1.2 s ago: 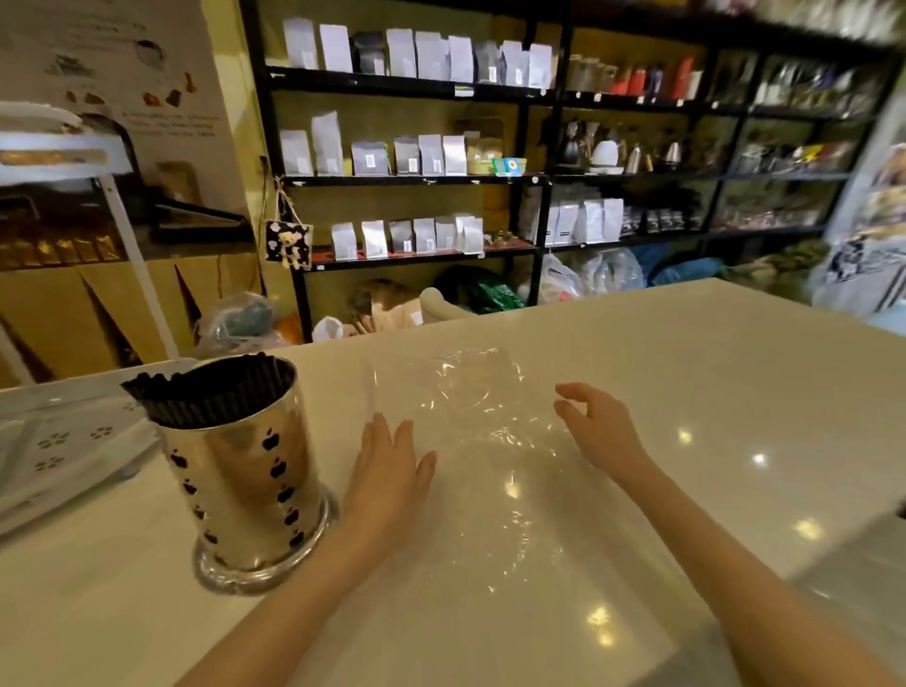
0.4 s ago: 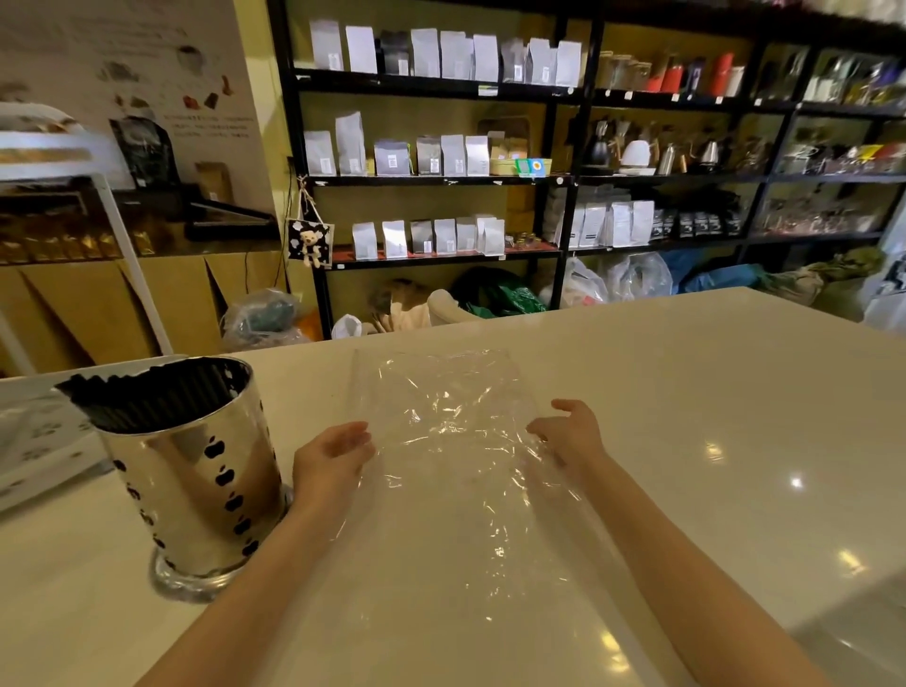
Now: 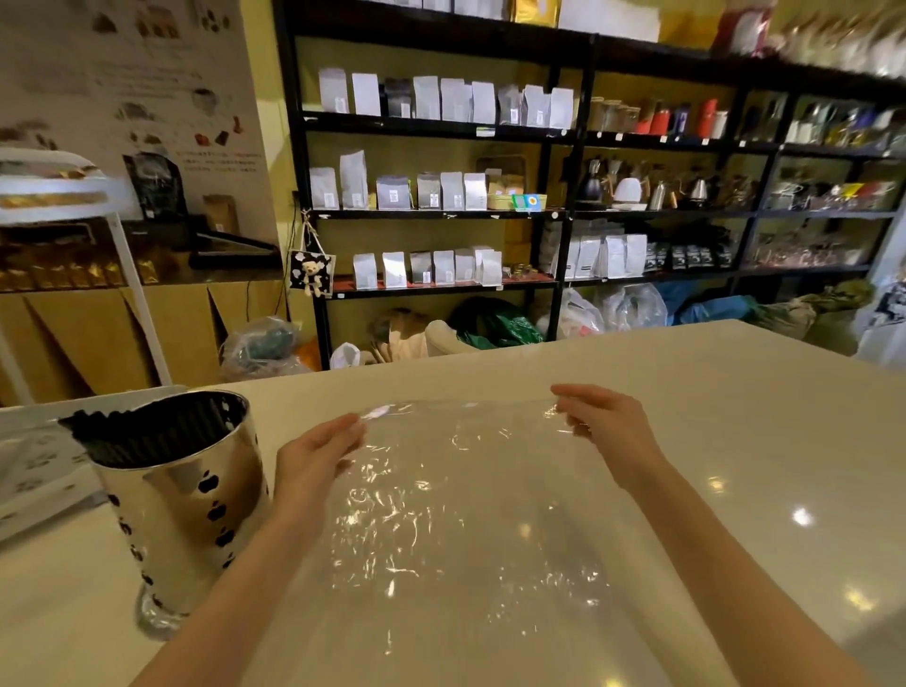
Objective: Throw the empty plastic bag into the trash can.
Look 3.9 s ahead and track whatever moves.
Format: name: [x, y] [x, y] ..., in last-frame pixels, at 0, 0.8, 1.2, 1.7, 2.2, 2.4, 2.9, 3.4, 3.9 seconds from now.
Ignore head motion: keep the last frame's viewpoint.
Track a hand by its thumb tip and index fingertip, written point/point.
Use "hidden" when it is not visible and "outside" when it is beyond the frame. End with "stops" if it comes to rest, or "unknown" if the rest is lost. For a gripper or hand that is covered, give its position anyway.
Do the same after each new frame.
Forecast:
clear plastic bag: [460, 503] [471, 373] [477, 361] [498, 442] [468, 524] outside outside outside outside
left hand: [360, 427]/[357, 414] [417, 373]/[401, 341] [403, 380]/[394, 356] [416, 428]/[429, 398] [337, 551]/[370, 524] [221, 686]/outside unknown
right hand: [560, 406]/[549, 388] [515, 381]/[506, 369] [559, 343]/[553, 338] [576, 397]/[555, 405] [565, 479]/[547, 477] [555, 560]/[528, 636] outside outside outside

